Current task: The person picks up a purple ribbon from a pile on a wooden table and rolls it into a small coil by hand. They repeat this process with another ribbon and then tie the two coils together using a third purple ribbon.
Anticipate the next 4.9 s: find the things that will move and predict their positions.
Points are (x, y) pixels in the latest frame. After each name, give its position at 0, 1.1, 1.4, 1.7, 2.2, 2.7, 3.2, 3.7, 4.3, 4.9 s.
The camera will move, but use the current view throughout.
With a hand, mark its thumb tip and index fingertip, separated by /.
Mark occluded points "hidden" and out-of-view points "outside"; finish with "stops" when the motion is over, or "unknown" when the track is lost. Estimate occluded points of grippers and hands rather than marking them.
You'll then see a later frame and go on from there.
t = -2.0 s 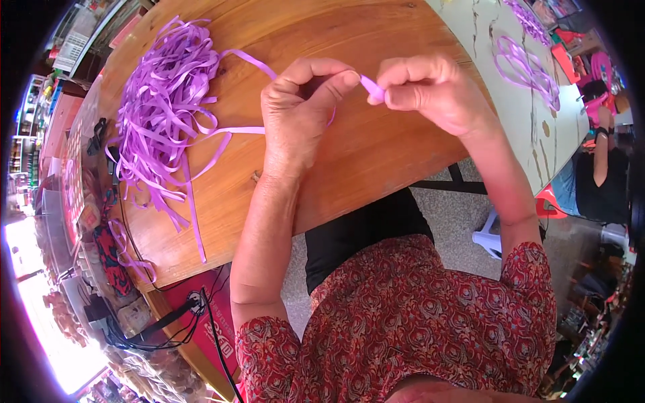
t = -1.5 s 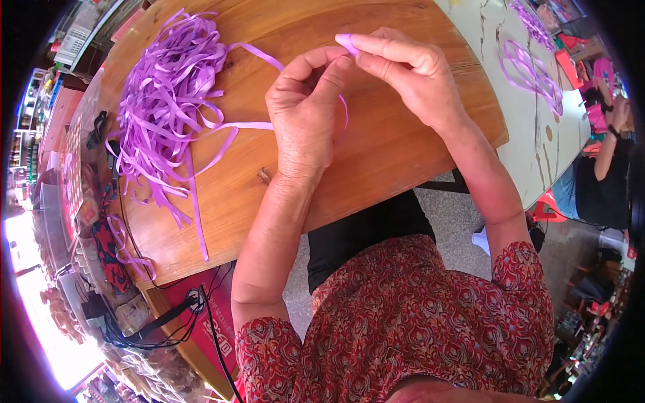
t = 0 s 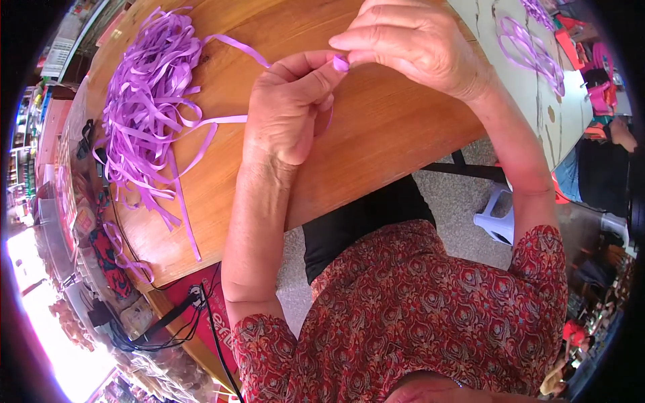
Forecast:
purple ribbon with clasp ends: (341, 64) (329, 38) (331, 40) (333, 43) (349, 40) (344, 44) (358, 53) (360, 21) (338, 50) (328, 66)
left hand: (340, 56)/(340, 60) (318, 39)/(327, 38) (315, 40)/(329, 42) (321, 42)/(329, 42) (340, 46)/(340, 37) (329, 46)/(331, 45) (333, 54)/(336, 55) (323, 32)/(327, 26) (186, 44)/(197, 46) (192, 58)/(160, 50)
right hand: (369, 52)/(359, 42) (349, 39)/(338, 38) (357, 38)/(353, 25) (353, 45)/(348, 35) (369, 38)/(368, 34) (371, 31)/(360, 8) (375, 61)/(381, 49) (348, 106)/(319, 41) (416, 67)/(405, 58) (462, 49)/(452, 44)

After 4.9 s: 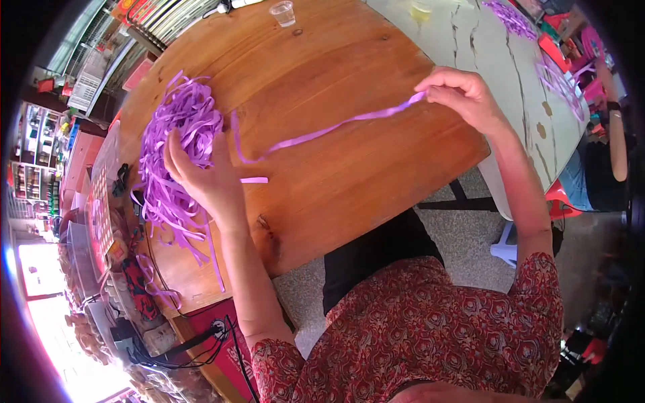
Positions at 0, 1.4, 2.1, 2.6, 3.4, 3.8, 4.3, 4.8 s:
purple ribbon with clasp ends: (321, 133) (366, 109) (359, 112) (360, 123) (334, 102) (343, 110) (276, 138) (346, 119)
left hand: (215, 135)/(189, 127) (348, 120)/(348, 116) (341, 119)/(337, 113) (341, 117)/(339, 111) (342, 117)/(340, 107) (338, 116)/(341, 111) (344, 122)/(346, 121) (350, 125)/(349, 125)
right hand: (431, 95)/(421, 93) (391, 105)/(383, 97) (384, 114)/(375, 97) (377, 131)/(370, 126) (356, 113)/(340, 100) (357, 120)/(346, 102) (367, 130)/(352, 113) (367, 123)/(360, 106)

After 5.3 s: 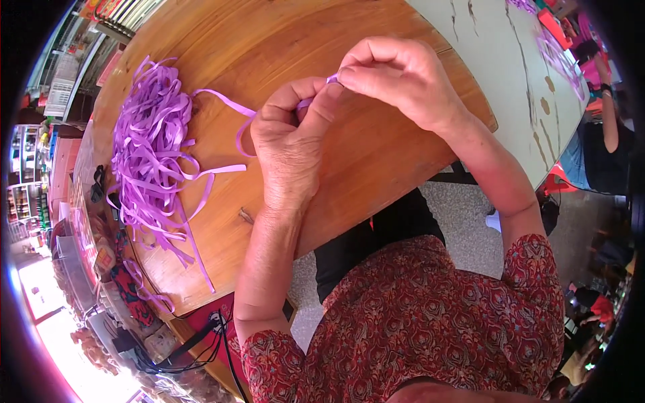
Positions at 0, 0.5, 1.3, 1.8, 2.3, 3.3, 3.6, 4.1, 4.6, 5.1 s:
purple ribbon with clasp ends: (331, 81) (327, 78) (341, 88) (361, 86) (357, 98) (331, 88) (321, 116) (311, 148) (311, 115) (289, 115)
left hand: (333, 90)/(331, 85) (325, 87)/(322, 78) (339, 98)/(335, 86) (347, 104)/(344, 94) (344, 102)/(342, 95) (306, 124)/(303, 117) (309, 136)/(306, 126) (297, 160)/(300, 156) (192, 200)/(191, 194) (150, 229)/(152, 224)
right hand: (348, 78)/(344, 78) (347, 78)/(336, 74) (362, 83)/(360, 80) (383, 68)/(372, 60) (381, 104)/(374, 83) (461, 17)/(450, 10) (409, 28)/outside (349, 143)/(342, 126) (492, 47)/(490, 41) (511, 41)/(505, 31)

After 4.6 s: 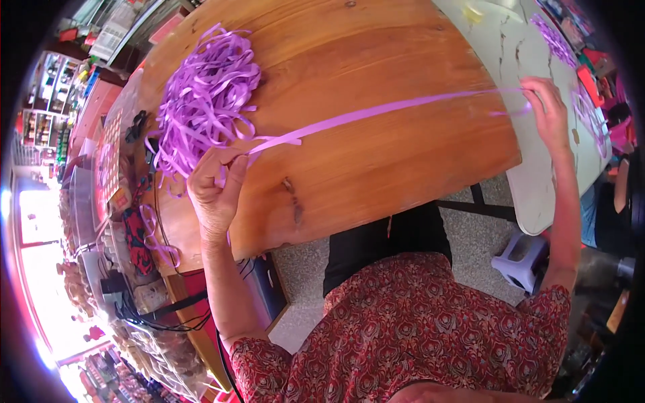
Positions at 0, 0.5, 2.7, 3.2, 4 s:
purple ribbon with clasp ends: (373, 111) (354, 106) (373, 182) stops
left hand: (241, 158)/(242, 152) (186, 176)/(190, 172) (322, 120)/(323, 109) (328, 121)/(335, 116) (327, 122)/(330, 114)
right hand: (529, 90)/(529, 84) (547, 88)/(543, 79) (342, 118)/(328, 97) (349, 114)/(335, 96) (346, 117)/(325, 96)

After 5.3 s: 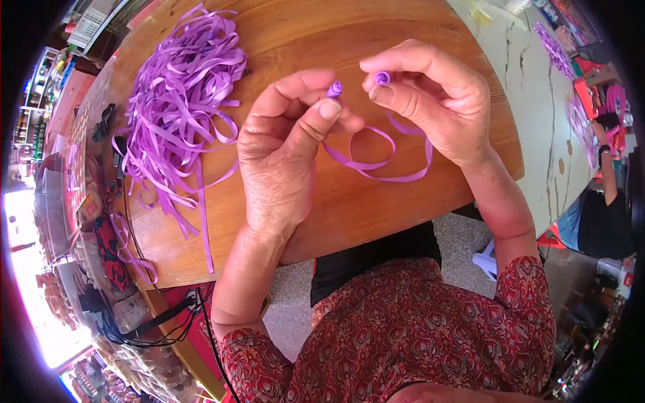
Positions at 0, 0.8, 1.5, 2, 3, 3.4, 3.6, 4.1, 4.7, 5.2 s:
purple ribbon with clasp ends: (375, 175) (365, 186) (365, 176) (366, 172) stops
left hand: (332, 103)/(332, 77) (340, 118)/(347, 115) (347, 129)/(351, 138) (338, 119)/(348, 110) (339, 118)/(343, 99) (340, 123)/(336, 102) (345, 124)/(341, 105) (352, 125)/(352, 110) (356, 130)/(355, 116) (357, 140)/(359, 133)
right hand: (379, 95)/(367, 68) (370, 128)/(354, 85) (365, 144)/(361, 113) (365, 137)/(352, 97) (368, 124)/(346, 90) (378, 116)/(361, 77) (382, 113)/(375, 88) (376, 119)/(371, 100) (375, 124)/(373, 102) (374, 139)/(372, 114)

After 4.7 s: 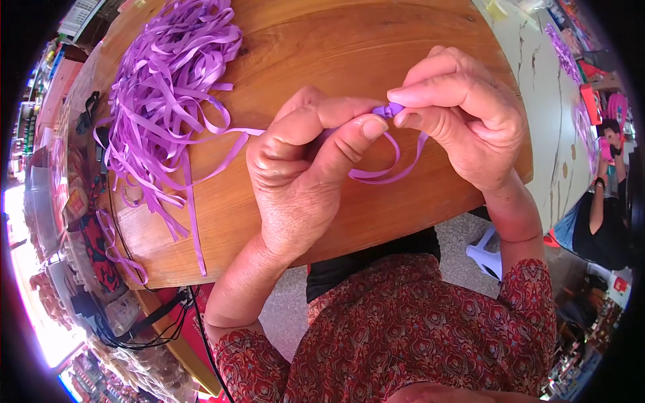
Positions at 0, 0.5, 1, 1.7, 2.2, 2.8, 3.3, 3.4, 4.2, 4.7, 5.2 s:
purple ribbon with clasp ends: (378, 179) (382, 178) (385, 179) (388, 175) (390, 176) (403, 195) (402, 201) (400, 208) (597, 205) (542, 127) (586, 136)
left hand: (377, 127)/(377, 110) (377, 138)/(380, 131) (369, 122)/(366, 110) (371, 130)/(370, 108) (364, 136)/(373, 123) (366, 124)/(357, 86) (338, 113)/(336, 100) (332, 112)/(341, 107) (323, 82)/(314, 60) (289, 86)/(295, 77) (339, 107)/(347, 98)
right hand: (399, 121)/(401, 95) (399, 139)/(401, 110) (397, 132)/(390, 89) (396, 122)/(391, 87) (392, 140)/(394, 125) (405, 92)/(383, 108) (425, 77)/(405, 93) (429, 78)/(409, 95) (516, 59)/(494, 57) (597, 109)/(597, 100) (524, 64)/(518, 52)

